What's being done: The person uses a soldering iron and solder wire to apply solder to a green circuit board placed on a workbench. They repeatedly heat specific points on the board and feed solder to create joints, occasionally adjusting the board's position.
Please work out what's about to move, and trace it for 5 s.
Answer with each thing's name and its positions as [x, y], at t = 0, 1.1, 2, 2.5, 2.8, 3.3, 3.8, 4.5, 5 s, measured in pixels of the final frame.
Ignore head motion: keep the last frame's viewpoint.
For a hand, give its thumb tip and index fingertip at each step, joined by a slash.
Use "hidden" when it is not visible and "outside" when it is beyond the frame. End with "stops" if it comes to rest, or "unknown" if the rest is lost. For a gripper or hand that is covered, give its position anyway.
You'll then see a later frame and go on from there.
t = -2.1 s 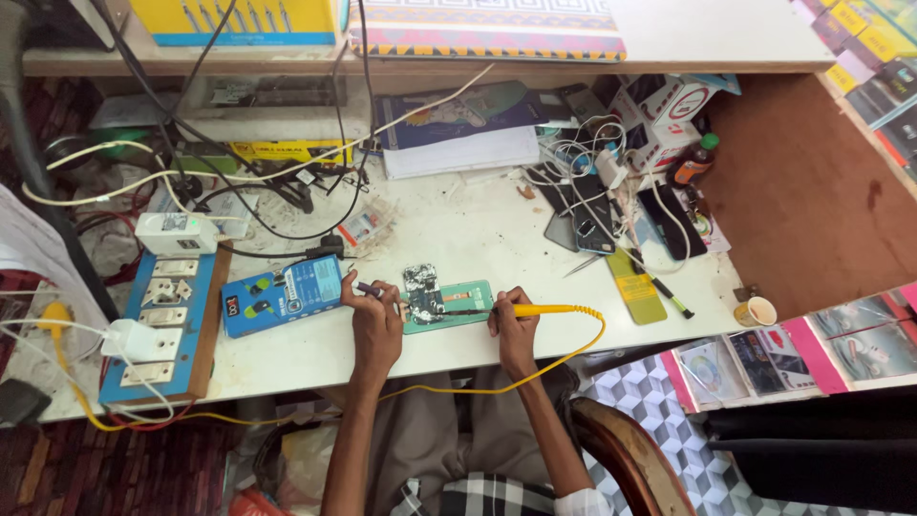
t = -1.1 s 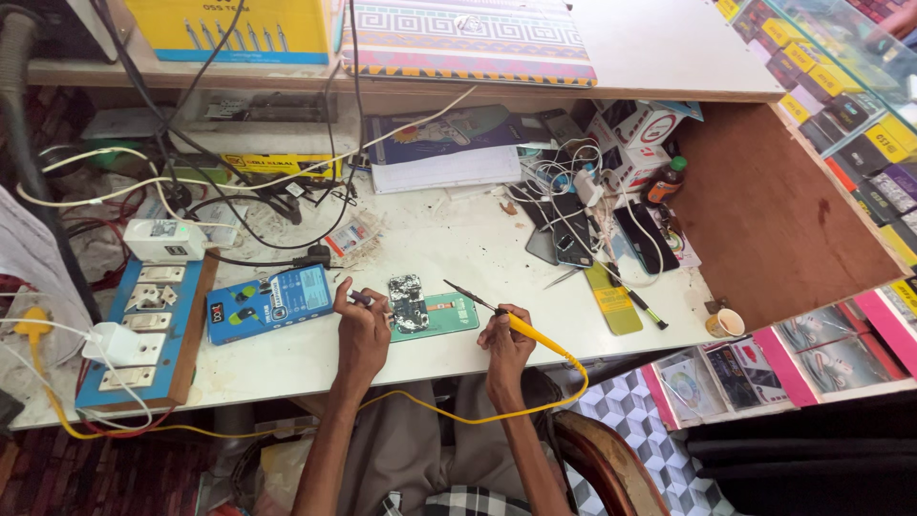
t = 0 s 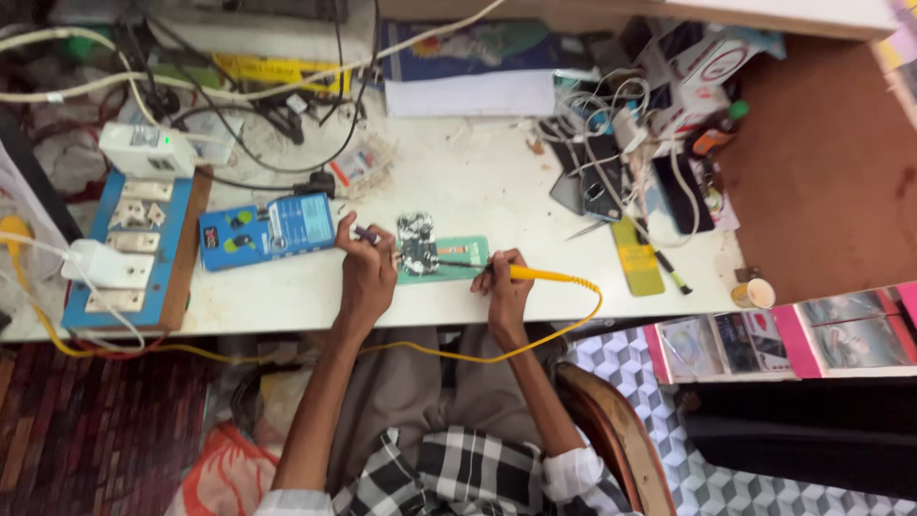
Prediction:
small purple-handled tool: [367, 235] [375, 238] [376, 234] stops
left hand: [388, 243]/[356, 218] [391, 244]/[369, 220] [392, 244]/[369, 217] stops
right hand: [501, 254]/[494, 270] [477, 261]/[479, 272] [480, 262]/[482, 274] [481, 258]/[482, 270] [479, 259]/[482, 272] [481, 261]/[484, 274] [480, 260]/[485, 273] [481, 261]/[485, 273] [488, 257]/[488, 271]

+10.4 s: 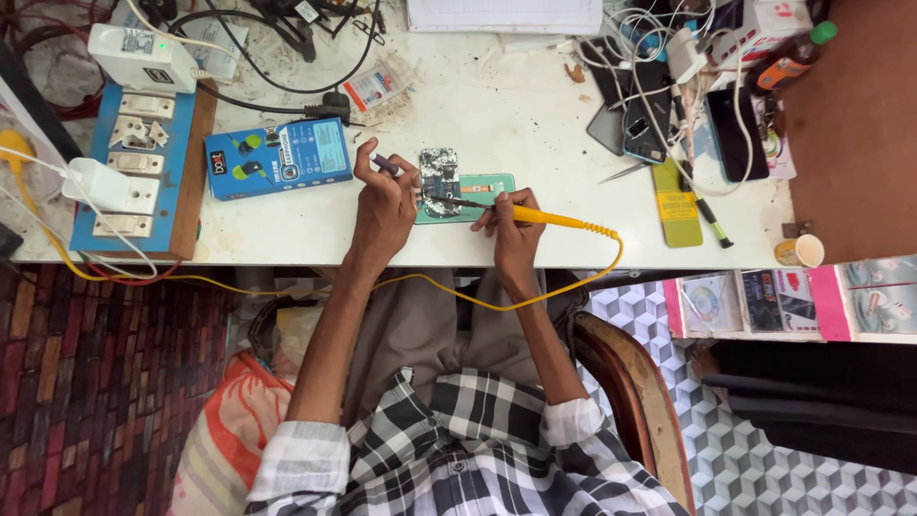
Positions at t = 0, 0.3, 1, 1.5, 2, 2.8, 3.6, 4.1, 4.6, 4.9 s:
left hand: [409, 175]/[377, 141] [409, 176]/[377, 143] [411, 182]/[388, 144] [398, 162]/[371, 133] [402, 155]/[370, 126] [409, 167]/[387, 130] stops

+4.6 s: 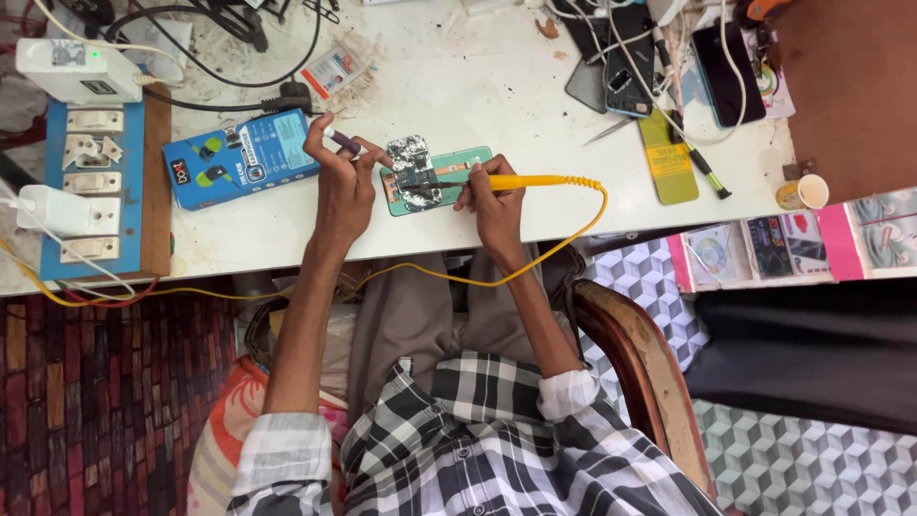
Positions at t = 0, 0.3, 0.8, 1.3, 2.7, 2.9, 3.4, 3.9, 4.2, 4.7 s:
yellow soldering iron: [503, 182] [502, 181] [495, 179] [499, 182] [510, 184] [508, 185] [521, 188] stops
right hand: [476, 165]/[475, 183] [473, 163]/[472, 179] [468, 162]/[466, 180] [472, 164]/[470, 182] [481, 166]/[481, 185] [480, 168]/[479, 188] [496, 171]/[495, 191] [490, 171]/[491, 189] [505, 169]/[503, 190] [497, 169]/[494, 191]

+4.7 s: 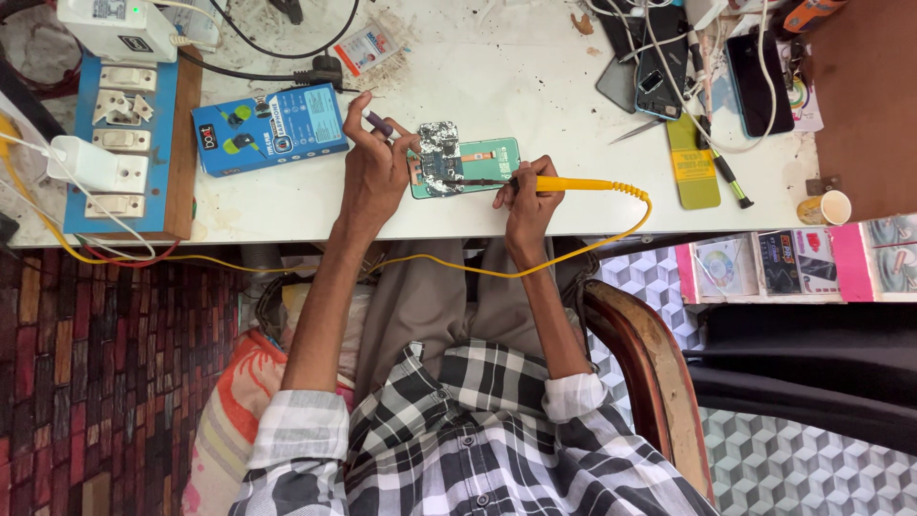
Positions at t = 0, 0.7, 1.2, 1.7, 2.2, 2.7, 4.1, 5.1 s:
small purple-handled tool: [381, 125] [382, 126] [382, 127] [384, 129] [380, 134] [383, 137] [381, 145] [383, 147]
left hand: [406, 134]/[369, 96] [410, 139]/[367, 95] [410, 139]/[368, 97] [410, 138]/[372, 99] [401, 138]/[372, 103] [404, 144]/[375, 103] [410, 151]/[369, 118] [410, 153]/[370, 119]

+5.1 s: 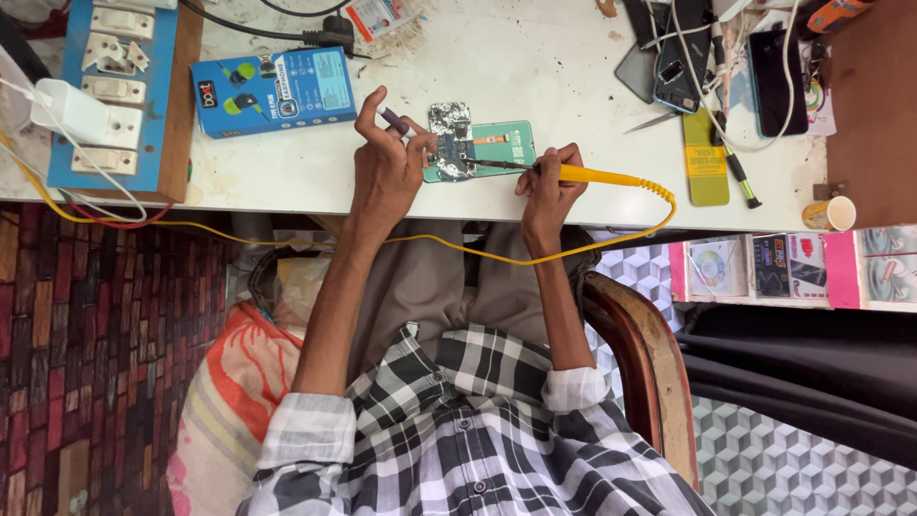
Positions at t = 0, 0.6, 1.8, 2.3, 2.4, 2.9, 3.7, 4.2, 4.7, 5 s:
left hand: [423, 130]/[384, 91] [435, 131]/[399, 92] [434, 129]/[397, 96] [433, 130]/[397, 97] [434, 130]/[396, 98] [435, 131]/[398, 99] [432, 131]/[394, 97] [433, 128]/[396, 97] stops

